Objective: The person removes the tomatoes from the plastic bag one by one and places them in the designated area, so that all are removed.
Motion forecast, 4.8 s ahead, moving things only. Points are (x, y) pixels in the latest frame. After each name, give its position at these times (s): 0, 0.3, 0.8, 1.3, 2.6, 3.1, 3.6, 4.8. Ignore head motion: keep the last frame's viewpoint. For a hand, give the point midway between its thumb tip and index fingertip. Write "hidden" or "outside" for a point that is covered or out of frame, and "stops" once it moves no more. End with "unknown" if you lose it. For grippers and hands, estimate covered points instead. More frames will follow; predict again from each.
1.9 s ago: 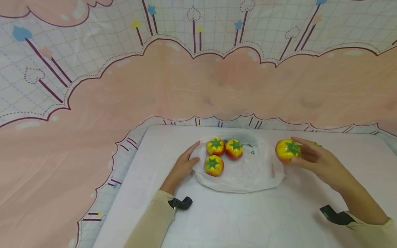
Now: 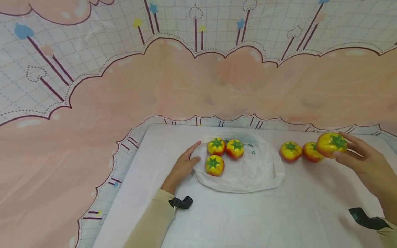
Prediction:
yellow-red tomato: (331, 145) (338, 144) (346, 145) (344, 149) (336, 155) stops
right hand: (331, 141) (339, 141) (348, 141) (349, 144) (336, 149) (335, 150) (336, 150) (330, 144)

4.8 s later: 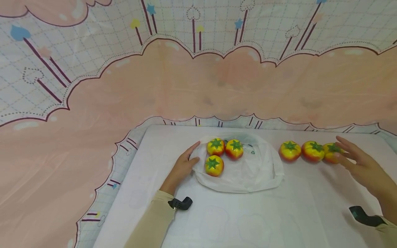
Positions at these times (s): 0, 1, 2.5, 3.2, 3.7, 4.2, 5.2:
right hand: (330, 144) (287, 148) (243, 147) (235, 147) stops

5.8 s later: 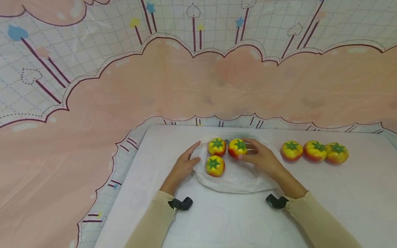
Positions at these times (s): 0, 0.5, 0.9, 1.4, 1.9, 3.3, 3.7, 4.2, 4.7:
yellow-red tomato: (238, 149) (244, 150) (253, 150) (266, 149) (277, 149) (299, 157) (300, 162) (301, 167) (302, 169)
right hand: (236, 148) (244, 148) (253, 148) (266, 148) (277, 147) (299, 155) (301, 161) (301, 165) (302, 167)

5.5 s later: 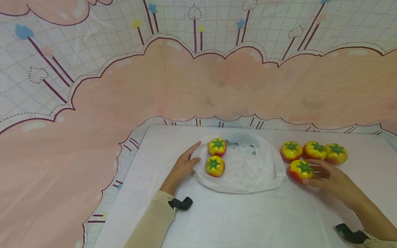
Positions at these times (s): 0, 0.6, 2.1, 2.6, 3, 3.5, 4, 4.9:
right hand: (300, 170) (300, 169) (293, 153) (277, 147) (262, 148) (246, 151) (232, 154) (217, 162)

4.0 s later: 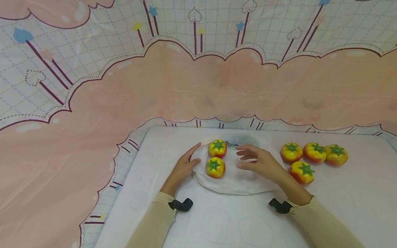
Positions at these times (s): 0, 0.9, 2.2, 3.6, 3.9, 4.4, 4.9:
yellow-red tomato: (215, 167) (215, 167) (214, 169) (220, 167) (224, 166) (232, 162) (243, 159)
right hand: (232, 156) (218, 164) (210, 168) (216, 166) (220, 165) (229, 160) (240, 157)

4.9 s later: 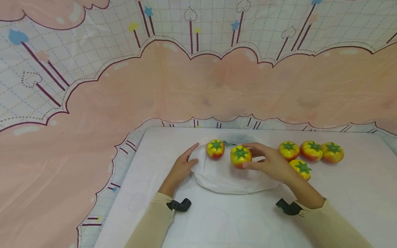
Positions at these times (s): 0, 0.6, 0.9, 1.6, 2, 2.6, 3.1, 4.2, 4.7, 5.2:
yellow-red tomato: (241, 157) (256, 152) (266, 150) (279, 147) (287, 147) (302, 148) (316, 152) (325, 160) (322, 166) (321, 169)
right hand: (238, 155) (255, 150) (264, 147) (277, 144) (286, 144) (301, 145) (317, 149) (327, 158) (325, 164) (322, 166)

